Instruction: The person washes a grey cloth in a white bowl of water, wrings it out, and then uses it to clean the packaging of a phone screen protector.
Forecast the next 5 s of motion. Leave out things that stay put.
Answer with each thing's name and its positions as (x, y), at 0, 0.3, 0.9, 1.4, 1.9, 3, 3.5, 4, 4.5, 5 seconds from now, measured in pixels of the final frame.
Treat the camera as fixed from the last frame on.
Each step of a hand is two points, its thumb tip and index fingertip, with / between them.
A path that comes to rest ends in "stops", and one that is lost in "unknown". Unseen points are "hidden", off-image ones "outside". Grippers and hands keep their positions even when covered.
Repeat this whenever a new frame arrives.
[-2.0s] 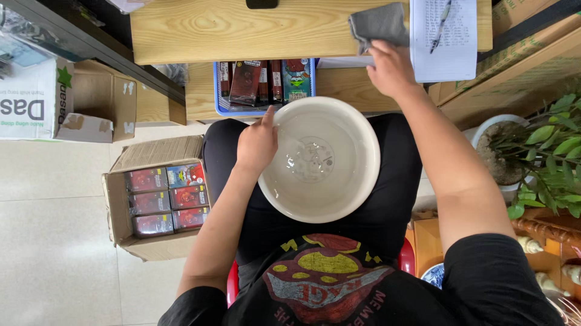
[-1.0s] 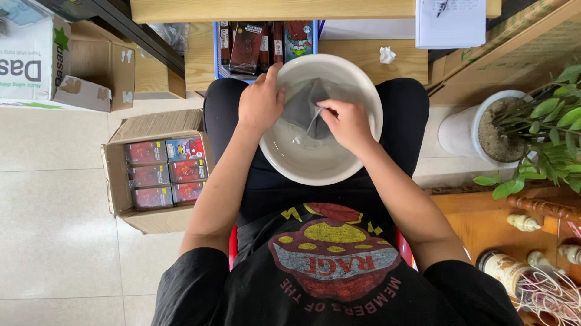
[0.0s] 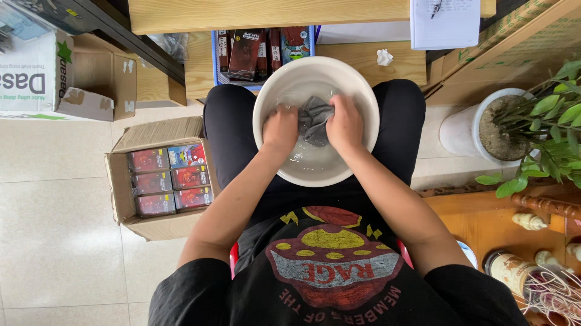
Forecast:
grey cloth: (314, 120) (309, 118) (313, 114) (315, 117) (312, 123) (311, 127) (313, 114) (314, 135) (314, 125) (311, 124)
left hand: (293, 136)/(291, 121) (295, 122)/(296, 114) (295, 128)/(287, 120) (297, 107)/(291, 106) (298, 119)/(290, 121) (309, 106)/(297, 108) (296, 107)/(286, 108) (304, 104)/(314, 110) (312, 109)/(303, 116) (294, 112)/(291, 114)
right hand: (336, 119)/(334, 108) (325, 130)/(321, 123) (334, 107)/(333, 103) (338, 106)/(342, 93) (323, 109)/(329, 116) (315, 111)/(322, 115) (324, 106)/(332, 111) (310, 100)/(308, 114) (319, 107)/(328, 113) (323, 112)/(331, 109)

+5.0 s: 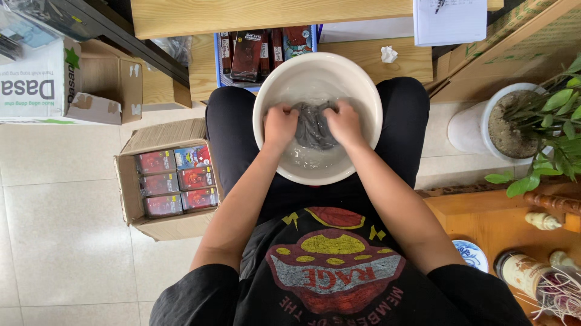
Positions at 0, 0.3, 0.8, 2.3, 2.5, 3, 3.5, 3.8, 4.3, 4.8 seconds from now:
left hand: (296, 113)/(293, 116) (304, 109)/(303, 117) (310, 101)/(310, 109) (314, 110)/(320, 126) (304, 101)/(313, 116) (309, 106)/(306, 116) (301, 105)/(301, 117) (308, 99)/(316, 117) (312, 105)/(318, 118) (318, 111)/(320, 125)
right hand: (325, 113)/(333, 110) (314, 113)/(319, 114) (317, 103)/(318, 117) (319, 99)/(317, 112) (312, 112)/(313, 127) (314, 108)/(325, 120) (323, 106)/(327, 118) (311, 104)/(316, 118) (318, 96)/(314, 111) (321, 94)/(321, 111)

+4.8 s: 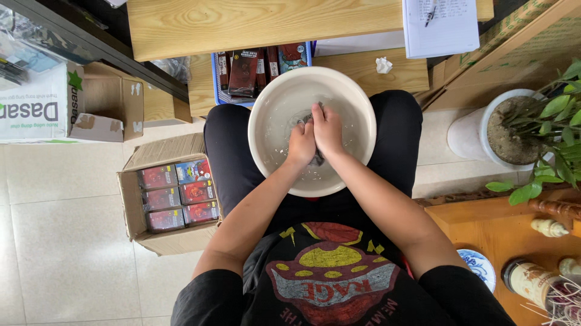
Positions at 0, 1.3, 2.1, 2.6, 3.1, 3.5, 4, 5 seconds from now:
grey cloth: (315, 141) (312, 129) (315, 138) (312, 140) (325, 133) (294, 122) (307, 125) (308, 130)
left hand: (313, 125)/(316, 138) (305, 113)/(313, 126) (308, 122)/(315, 132) (299, 133)/(287, 129) (301, 133)/(291, 129) (280, 107)/(297, 123) (307, 131)/(288, 115) (286, 123)/(286, 123)
right hand: (315, 109)/(316, 125) (312, 111)/(320, 123) (309, 113)/(315, 123) (322, 127)/(334, 122) (331, 97)/(330, 88) (291, 127)/(290, 107) (321, 133)/(322, 112) (318, 124)/(324, 114)

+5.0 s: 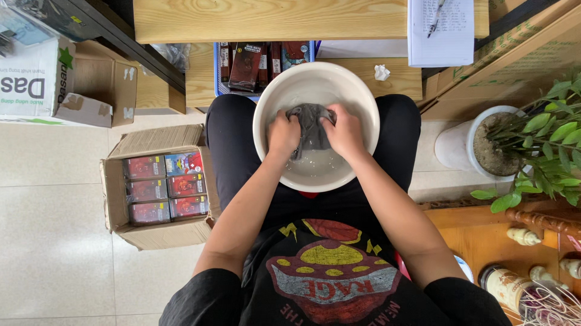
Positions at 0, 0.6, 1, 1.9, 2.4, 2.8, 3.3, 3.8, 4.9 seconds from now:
grey cloth: (310, 128) (311, 133) (310, 133) (309, 130) (311, 128) (306, 136) (314, 139) (307, 127) (309, 138)
left hand: (289, 120)/(287, 120) (306, 110)/(310, 120) (309, 110)/(316, 124) (306, 115)/(291, 115) (300, 110)/(289, 111) (304, 110)/(311, 127) (313, 113)/(318, 128) (302, 124)/(290, 116) (305, 111)/(315, 124)
right hand: (321, 123)/(327, 114) (316, 107)/(314, 115) (315, 112)/(309, 125) (316, 115)/(322, 127) (326, 113)/(328, 127) (306, 110)/(306, 127) (320, 109)/(318, 125) (315, 121)/(324, 123) (311, 114)/(311, 131)

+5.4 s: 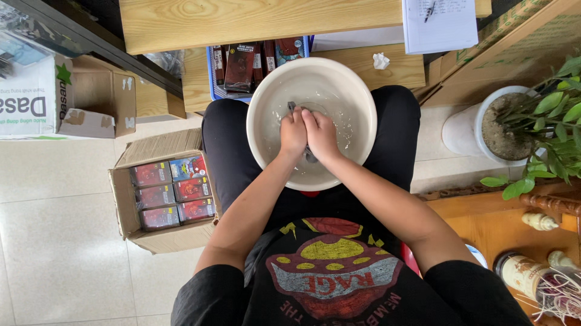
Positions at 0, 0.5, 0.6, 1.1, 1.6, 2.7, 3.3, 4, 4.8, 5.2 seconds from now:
grey cloth: (307, 139) (307, 133) (307, 130) (307, 137) (310, 152) (306, 143) (306, 132) (309, 132) (313, 129) (312, 127)
left hand: (304, 113)/(312, 124) (302, 109)/(305, 124) (301, 114)/(295, 125) (292, 128)/(284, 130) (294, 146)/(285, 144) (303, 118)/(313, 132) (301, 130)/(286, 123) (297, 132)/(289, 128) (301, 137)/(294, 112) (297, 129)/(293, 115)
right hand: (302, 114)/(306, 131) (311, 108)/(313, 125) (314, 111)/(325, 119) (324, 126)/(333, 126) (325, 142)/(333, 144) (308, 121)/(309, 135) (322, 135)/(327, 113) (311, 153)/(311, 146) (323, 122)/(336, 136) (329, 113)/(330, 127)

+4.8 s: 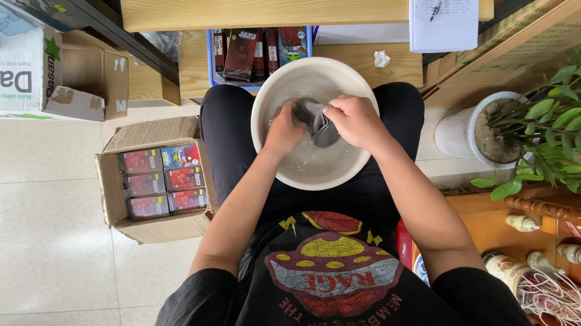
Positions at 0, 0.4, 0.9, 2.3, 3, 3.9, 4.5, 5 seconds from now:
grey cloth: (317, 121) (316, 119) (317, 123) (311, 132) (313, 134) (318, 123) (319, 129) (325, 108)
left hand: (304, 128)/(297, 104) (300, 121)/(296, 106) (324, 127)/(315, 113) (295, 141)/(295, 132) (302, 149)/(300, 124) (314, 140)/(312, 109) (310, 146)/(309, 116) (316, 127)/(315, 116)
right hand: (329, 114)/(341, 129) (334, 106)/(335, 120) (327, 109)/(326, 117) (316, 128)/(319, 125) (322, 122)/(322, 124) (323, 125)/(322, 119) (326, 121)/(331, 125) (344, 89)/(343, 97)

